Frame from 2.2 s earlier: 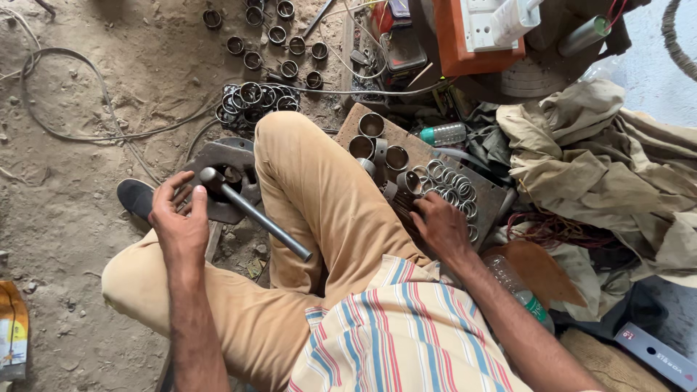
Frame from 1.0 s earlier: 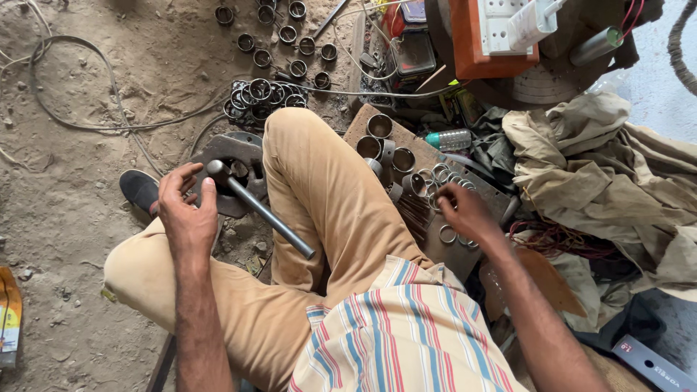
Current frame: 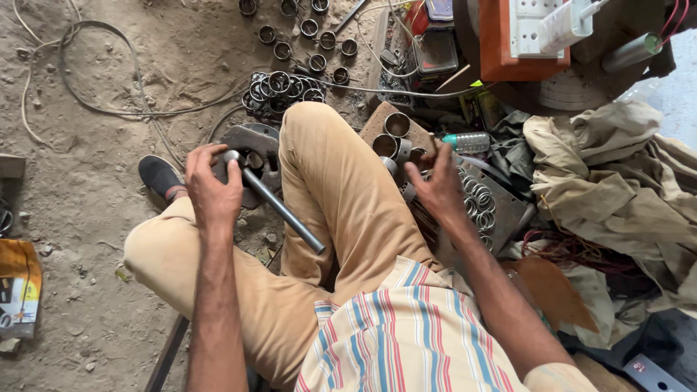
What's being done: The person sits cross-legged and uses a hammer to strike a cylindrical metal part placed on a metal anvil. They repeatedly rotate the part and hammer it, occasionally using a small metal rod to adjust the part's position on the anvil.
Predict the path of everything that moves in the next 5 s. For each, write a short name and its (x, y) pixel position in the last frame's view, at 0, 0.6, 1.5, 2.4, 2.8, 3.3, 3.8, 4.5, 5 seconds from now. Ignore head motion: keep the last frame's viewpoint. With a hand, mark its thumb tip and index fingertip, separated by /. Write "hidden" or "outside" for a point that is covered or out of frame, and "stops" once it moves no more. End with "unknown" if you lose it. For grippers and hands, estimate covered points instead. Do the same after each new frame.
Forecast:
wide steel cylindrical sleeve: (384, 146) (384, 146) (384, 146) (384, 146) (384, 146) (384, 146) (381, 148) (405, 133) (411, 135)
thin rusty metal rod: hidden hidden (463, 134) (461, 116) (460, 107) (437, 111) hidden hidden hidden
steel cylindrical sleeve: (403, 151) (403, 151) (403, 151) (403, 147) (418, 135) stops
left hand: (232, 161)/(224, 147) (226, 164)/(219, 150) (221, 171)/(214, 159) (219, 171)/(216, 159) (221, 172)/(219, 160) (225, 172)/(221, 161) (227, 171)/(223, 160) stops
right hand: (409, 165)/(429, 155) (389, 174)/(401, 155) (450, 154)/(458, 147) (390, 150)/(412, 135) (427, 132)/(444, 124) (420, 131)/(433, 123) (382, 170)/(387, 154) (401, 153)/(413, 148) (395, 145)/(418, 138)

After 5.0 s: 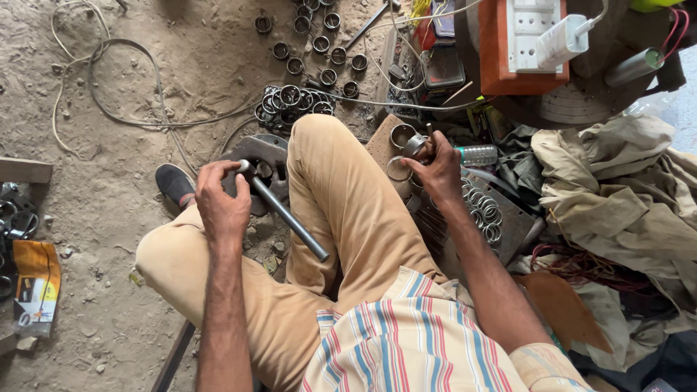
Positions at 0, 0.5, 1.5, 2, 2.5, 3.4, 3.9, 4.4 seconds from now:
ball-peen hammer with steel handle: (278, 207) (278, 207) (278, 207) (278, 207) (278, 207) (260, 187) (250, 186) (243, 188)
wide steel cylindrical sleeve: (417, 147) (398, 149) (257, 170) (261, 179) (236, 197) (225, 179) (237, 175) (238, 181)
thin rusty metal rod: hidden (455, 137) (409, 156) (379, 178) (343, 203) stops
left hand: (239, 176)/(237, 165) (252, 162)/(248, 150) (251, 179)/(238, 161) (254, 191)/(251, 165) (196, 210)/(234, 177) (232, 184)/(208, 163) (252, 175)/(218, 170) (256, 179)/(217, 176)
right hand: (401, 157)/(425, 150) (408, 153)/(434, 154) (420, 161)/(418, 154) (380, 193)/(365, 185) (325, 207)/(308, 181) (293, 208)/(270, 176) (287, 204)/(265, 171) (284, 207)/(265, 174)

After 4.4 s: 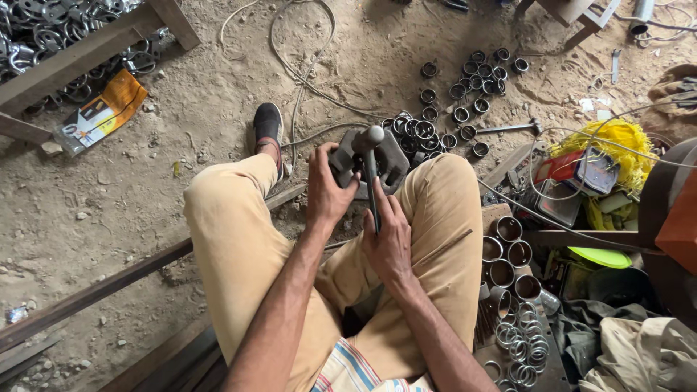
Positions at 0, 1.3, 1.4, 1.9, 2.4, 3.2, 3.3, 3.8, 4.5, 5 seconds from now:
ball-peen hammer with steel handle: (370, 172) (387, 177) (382, 181) (380, 182) (378, 183) (379, 187) (381, 187) (372, 187) stops
wide steel cylindrical sleeve: (342, 164) (336, 159) (337, 157) (340, 151) (341, 163) (340, 166) (340, 165) (339, 167) (319, 161) (343, 163)
left hand: (357, 174)/(335, 148) (354, 157)/(327, 132) (351, 162)/(332, 130) (357, 161)/(326, 127) (352, 172)/(335, 145) (353, 176)/(336, 146) (352, 177)/(335, 148) (353, 178)/(337, 149) (323, 157)/(317, 147) (353, 163)/(342, 146)
right hand: (369, 211)/(380, 175) (385, 216)/(395, 179) (381, 219)/(389, 184) (379, 222)/(388, 186) (379, 221)/(388, 187) (379, 226)/(387, 187) (379, 223)/(390, 187) (372, 229)/(382, 190) (375, 221)/(383, 189) (372, 225)/(381, 194)

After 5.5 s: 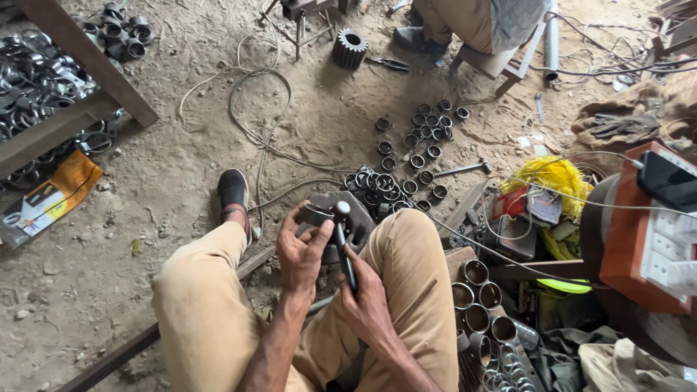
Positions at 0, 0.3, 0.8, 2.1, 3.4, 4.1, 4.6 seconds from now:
ball-peen hammer with steel handle: (341, 241) (341, 241) (343, 231) (347, 234) (344, 233) (326, 239) (338, 236)
wide steel cylindrical sleeve: (318, 211) (318, 213) (311, 212) (300, 223) (298, 226) (296, 224) (281, 218)
left hand: (329, 224)/(312, 202) (329, 221)/(309, 199) (325, 219)/(300, 199) (318, 224)/(286, 200) (308, 230)/(289, 206) (314, 228)/(269, 203) (266, 220)/(273, 197)

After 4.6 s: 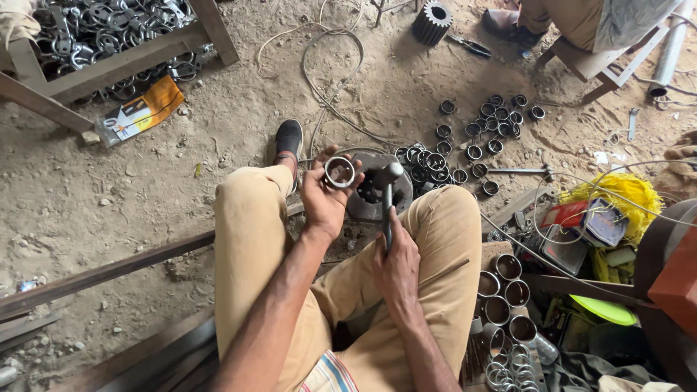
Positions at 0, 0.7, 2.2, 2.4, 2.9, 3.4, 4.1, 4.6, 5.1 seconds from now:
wide steel cylindrical sleeve: (339, 172) (346, 190) (367, 165) (363, 162) (373, 170) (374, 168) (363, 165) stops
left hand: (325, 171)/(335, 151) (352, 171)/(347, 146) (363, 174)/(361, 150) (356, 167)/(357, 146) (360, 171)/(369, 158) (370, 175)/(367, 156) (364, 173)/(341, 152) (363, 171)/(340, 160) (366, 169)/(340, 165)

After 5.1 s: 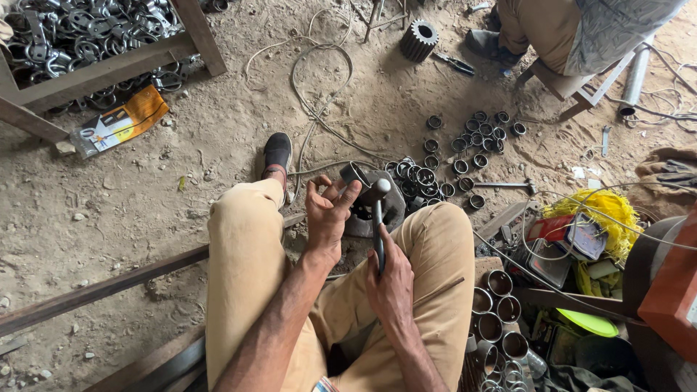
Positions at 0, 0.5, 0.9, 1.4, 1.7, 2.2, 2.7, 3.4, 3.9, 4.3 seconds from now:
ball-peen hammer with steel handle: (377, 218) (376, 218) (374, 217) (374, 216) (374, 217) (377, 189) (374, 201) (377, 215) (372, 215) (367, 216)
wide steel cylindrical sleeve: (355, 177) (355, 181) (346, 179) (346, 180) (356, 179) (382, 223) (371, 247) (353, 196) (343, 196) (344, 197)
left hand: (358, 185)/(332, 180) (358, 188)/(332, 179) (350, 186)/(326, 183) (350, 185)/(326, 178) (358, 190)/(339, 172) (353, 219)/(386, 201) (342, 229)/(388, 234) (368, 205)/(349, 177) (355, 207)/(337, 180) (356, 206)/(336, 181)
right hand: (372, 252)/(383, 225) (372, 254)/(383, 225) (370, 255)/(380, 223) (369, 254)/(376, 225) (369, 254)/(376, 225) (368, 255)/(374, 235) (366, 263)/(370, 247) (370, 253)/(377, 225) stops

